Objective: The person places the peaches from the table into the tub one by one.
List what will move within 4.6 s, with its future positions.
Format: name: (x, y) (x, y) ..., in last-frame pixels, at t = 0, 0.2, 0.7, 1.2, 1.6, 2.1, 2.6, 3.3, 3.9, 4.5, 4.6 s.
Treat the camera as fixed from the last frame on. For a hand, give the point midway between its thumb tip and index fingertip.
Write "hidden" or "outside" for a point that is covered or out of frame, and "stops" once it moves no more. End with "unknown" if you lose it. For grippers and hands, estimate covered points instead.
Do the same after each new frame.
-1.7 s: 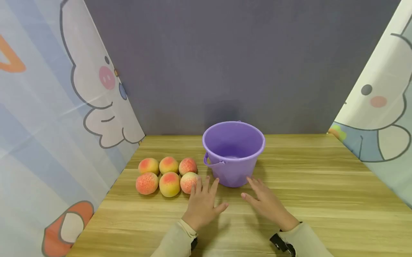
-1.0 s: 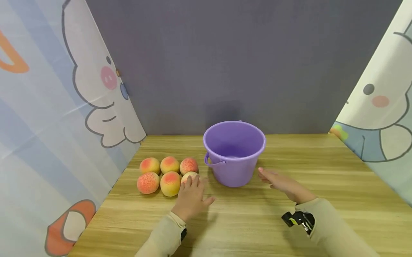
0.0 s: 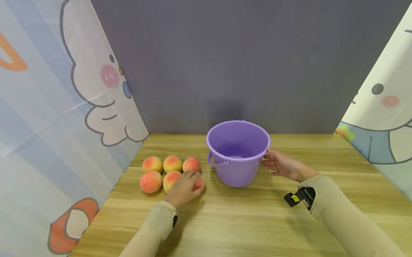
speckled pink peach: (196, 183) (196, 183) (196, 183) (197, 183) (196, 183) (196, 183) (196, 183) (196, 183) (196, 183) (197, 178) (197, 175)
left hand: (201, 185) (199, 186) (197, 186) (197, 185) (197, 185) (196, 186) (195, 187) (195, 187) (195, 188) (195, 181) (195, 178)

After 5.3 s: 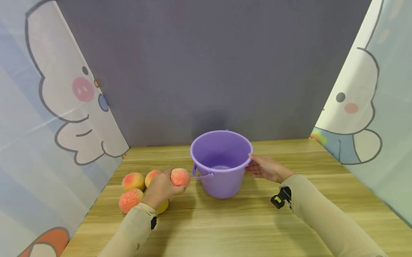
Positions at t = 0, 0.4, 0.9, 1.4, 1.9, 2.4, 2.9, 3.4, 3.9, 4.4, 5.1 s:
speckled pink peach: (180, 178) (178, 175) (174, 170) (174, 166) (175, 164) (175, 160) (177, 158) (181, 156) (184, 153) (186, 152) (190, 150)
left hand: (177, 182) (176, 178) (173, 172) (172, 168) (173, 165) (173, 161) (176, 160) (179, 157) (182, 154) (184, 153) (189, 150)

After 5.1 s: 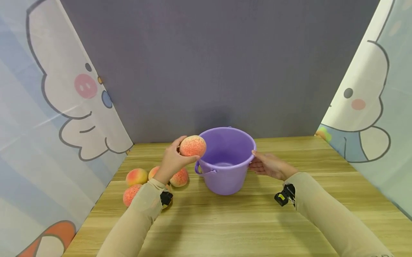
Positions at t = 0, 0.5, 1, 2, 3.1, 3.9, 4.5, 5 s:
speckled pink peach: (192, 147) (195, 146) (197, 144) (202, 142) (205, 142) (210, 140) (212, 142) (214, 144)
left hand: (191, 147) (194, 146) (195, 143) (200, 141) (204, 141) (210, 139) (213, 140) (215, 144)

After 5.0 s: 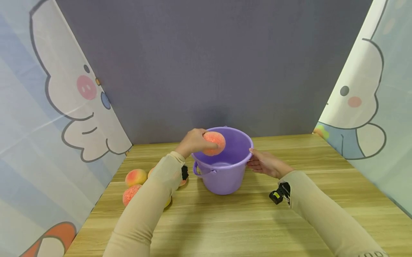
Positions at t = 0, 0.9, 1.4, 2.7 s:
speckled pink peach: (213, 143) (214, 141) (215, 142) (222, 143)
left hand: (214, 143) (215, 142) (216, 143) (223, 144)

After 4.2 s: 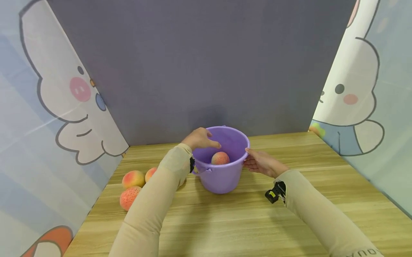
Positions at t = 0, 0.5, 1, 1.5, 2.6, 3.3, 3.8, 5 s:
left hand: (216, 143) (210, 143) (203, 142) (191, 145) (171, 176) (161, 188) (158, 193) (159, 197)

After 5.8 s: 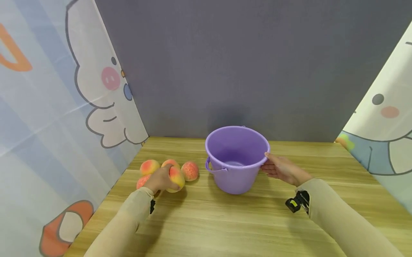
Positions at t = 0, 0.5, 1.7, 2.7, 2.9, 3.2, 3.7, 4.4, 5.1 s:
yellow peach with red blush: (174, 179) (178, 165) (179, 146) (186, 140) (190, 140) (193, 138) (201, 138) (212, 135) (221, 135)
left hand: (174, 180) (177, 165) (177, 145) (185, 139) (188, 140) (192, 138) (201, 137) (212, 135) (222, 134)

